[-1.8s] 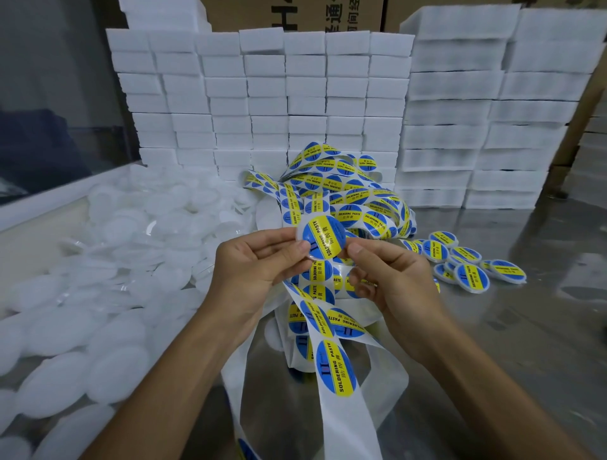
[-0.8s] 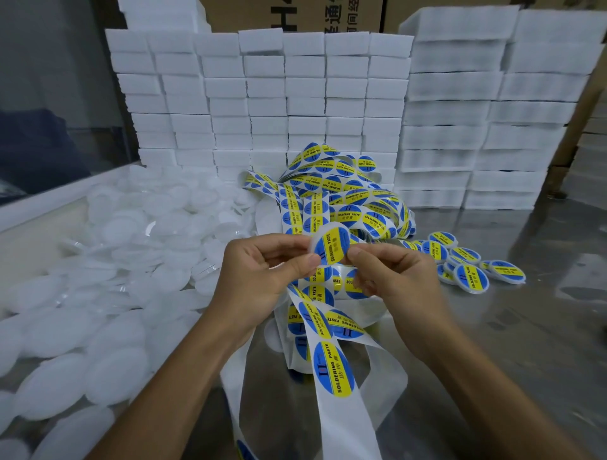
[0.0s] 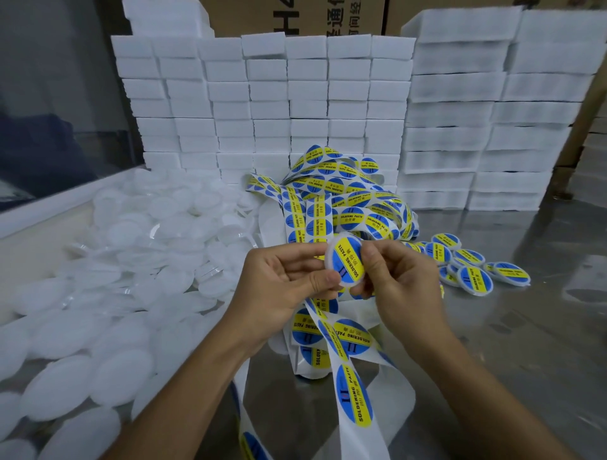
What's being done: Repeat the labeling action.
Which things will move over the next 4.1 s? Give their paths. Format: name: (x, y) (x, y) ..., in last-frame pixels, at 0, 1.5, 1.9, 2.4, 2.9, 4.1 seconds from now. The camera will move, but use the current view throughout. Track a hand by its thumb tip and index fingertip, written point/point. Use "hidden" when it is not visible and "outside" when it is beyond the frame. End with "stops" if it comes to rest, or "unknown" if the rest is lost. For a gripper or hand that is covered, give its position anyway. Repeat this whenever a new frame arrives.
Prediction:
round white plastic lid: (345, 261) (332, 263) (341, 271) (478, 266) hidden (468, 265)
long strip of label backing paper: (358, 427) (358, 427) (358, 427) (332, 395) (322, 389) (346, 353)
round blue and yellow label: (347, 261) (332, 263) (342, 271) (478, 266) hidden (468, 264)
round blue and yellow label: (354, 395) (354, 395) (354, 395) (354, 395) (354, 395) (329, 288)
round blue and yellow label: (332, 340) (332, 340) (332, 340) (317, 330) (309, 327) (321, 251)
left hand: (339, 277)/(343, 245) (315, 263)/(328, 237) (328, 270)/(329, 245) (305, 302)/(331, 296) (291, 307)/(315, 303) (302, 240)/(276, 244)
right hand: (363, 247)/(352, 250) (346, 257)/(340, 241) (325, 289)/(331, 239) (458, 242)/(467, 249) (452, 273)/(454, 263) (334, 276)/(330, 264)

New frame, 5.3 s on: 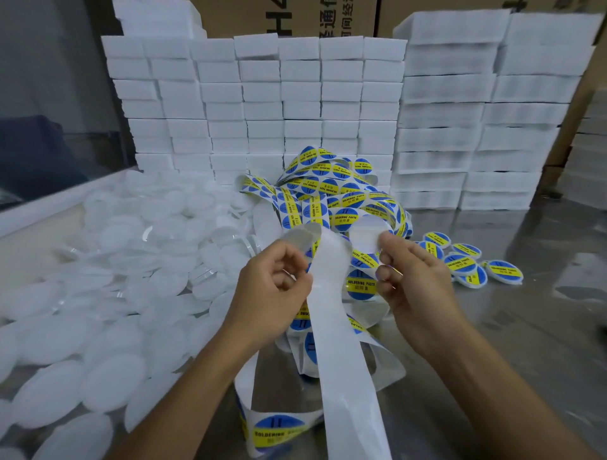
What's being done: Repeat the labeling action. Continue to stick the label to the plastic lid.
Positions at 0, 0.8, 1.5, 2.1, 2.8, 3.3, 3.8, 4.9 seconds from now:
round white plastic lid: hidden hidden hidden (250, 234) (286, 219) (322, 249) stops
long strip of label backing paper: (337, 346) (365, 368) (367, 380) stops
round blue and yellow label: (368, 234) (329, 258) (330, 253) (331, 253) (346, 248) (333, 251) (324, 255) (320, 254)
left hand: (308, 275)/(308, 271) (265, 258)/(272, 255) (232, 283)/(238, 281) (232, 245)/(254, 215) (277, 235)/(267, 226) (309, 258)/(305, 248) (311, 259)/(306, 248) (325, 269)/(317, 254)
right hand: (379, 237)/(378, 243) (340, 273)/(333, 257) (339, 266)/(341, 260) (341, 266)/(340, 261) (351, 260)/(344, 252) (348, 260)/(338, 257) (345, 261)/(330, 259) (323, 271)/(324, 240)

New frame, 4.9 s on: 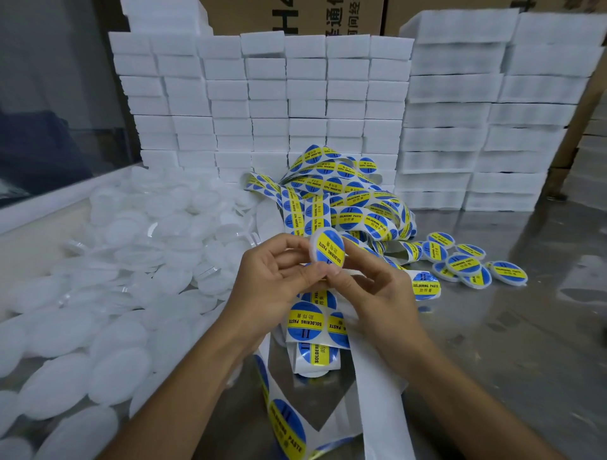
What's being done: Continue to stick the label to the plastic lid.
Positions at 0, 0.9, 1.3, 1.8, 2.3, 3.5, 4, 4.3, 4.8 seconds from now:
round white plastic lid: (327, 249) (345, 276) (346, 278) (322, 275) (335, 272) hidden (507, 298) stops
long strip of label backing paper: (377, 384) (377, 384) (377, 384) (377, 384) (377, 384) (370, 355) (359, 348) (365, 350) (347, 360)
round blue and yellow label: (329, 249) (346, 276) (347, 278) (322, 275) (335, 272) hidden (507, 297) stops
left hand: (331, 266)/(323, 251) (347, 284)/(345, 255) (338, 280)/(341, 255) (319, 253)/(320, 256) (320, 261)/(314, 257) (344, 306)/(336, 289) (339, 291)/(336, 257) (341, 289)/(342, 244) (336, 272)/(337, 268)
right hand: (328, 269)/(329, 238) (356, 257)/(341, 261) (359, 249)/(353, 271) (330, 266)/(328, 256) (344, 259)/(346, 255) (447, 260)/(469, 250) (352, 250)/(345, 247) (342, 270)/(342, 249) (332, 271)/(331, 253)

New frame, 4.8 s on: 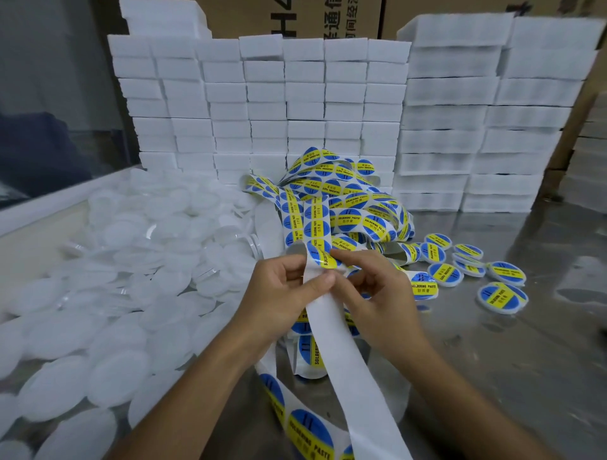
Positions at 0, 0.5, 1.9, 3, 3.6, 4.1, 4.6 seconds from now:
round white plastic lid: hidden hidden hidden (256, 248) (317, 277) (313, 266) (316, 265)
long strip of label backing paper: (345, 360) (323, 365) (349, 374) stops
round blue and yellow label: (322, 256) (349, 251) (325, 255) (321, 252) (339, 235) (333, 251) (319, 264)
left hand: (335, 273)/(336, 269) (327, 283)/(331, 258) (231, 277)/(233, 256) (236, 238)/(241, 243) (312, 276)/(304, 252) (302, 269)/(311, 254) (305, 266)/(310, 253)
right hand: (330, 272)/(329, 255) (364, 253)/(359, 259) (333, 267)/(336, 270) (332, 264)/(333, 265) (349, 250)/(336, 242) (344, 253)/(340, 258) (336, 262)/(331, 267)

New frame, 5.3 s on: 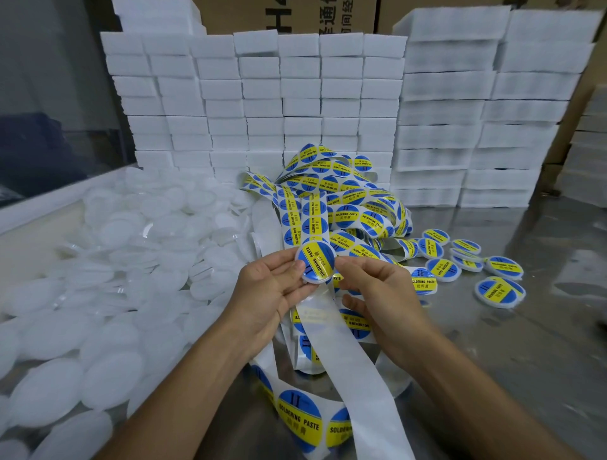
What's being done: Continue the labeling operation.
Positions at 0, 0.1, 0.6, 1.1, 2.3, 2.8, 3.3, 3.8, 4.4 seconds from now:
round white plastic lid: (315, 262) (315, 262) (329, 266) (334, 268) (342, 270) (324, 273) (431, 284) (523, 293) (523, 293)
long strip of label backing paper: (348, 368) (348, 368) (348, 368) (348, 368) (348, 368) (348, 368) (313, 377) (323, 365) (319, 355)
round blue and yellow label: (316, 261) (316, 261) (329, 266) (334, 268) (342, 270) (324, 273) (431, 284) (523, 292) (523, 292)
left hand: (303, 265)/(310, 251) (304, 264)/(310, 250) (315, 269)/(319, 253) (324, 270)/(336, 252) (322, 270)/(333, 252) (309, 262)/(308, 255) (307, 290)/(302, 301) (315, 308)/(307, 285) (297, 279)/(313, 286)
right hand: (334, 259)/(329, 264) (335, 258)/(330, 264) (337, 257)/(341, 271) (335, 264)/(339, 247) (330, 263)/(336, 251) (311, 299)/(321, 247) (419, 245)/(428, 253) (445, 249)/(440, 250) (325, 260)/(325, 248)

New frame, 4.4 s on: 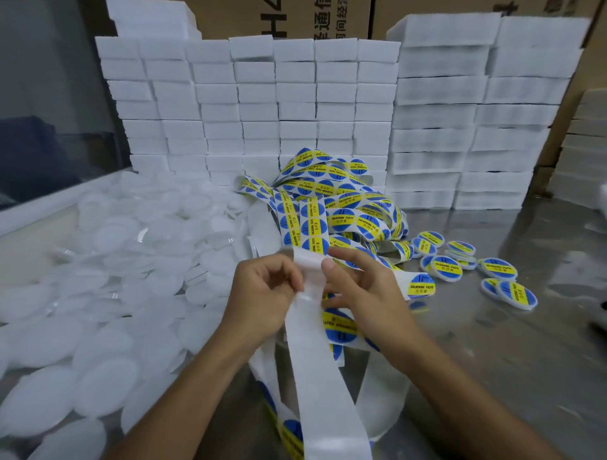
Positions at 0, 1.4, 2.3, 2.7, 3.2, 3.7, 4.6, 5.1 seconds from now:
long strip of label backing paper: (314, 360) (319, 366) (312, 366) (310, 367) (281, 389) stops
round blue and yellow label: hidden (319, 261) (315, 252) (319, 258) (306, 273) (318, 246) (316, 241) (316, 241)
left hand: (293, 284)/(308, 290) (314, 272)/(329, 265) (300, 282)/(293, 276) (294, 264)/(305, 258) (246, 281)/(236, 266) (239, 283)/(237, 270) (252, 274)/(241, 271) (223, 280)/(244, 263)
right hand: (321, 264)/(321, 252) (321, 273)/(326, 252) (336, 258)/(328, 250) (327, 276)/(319, 261) (314, 278)/(318, 285) (316, 278)/(320, 261) (320, 276)/(318, 255) (321, 274)/(318, 256)

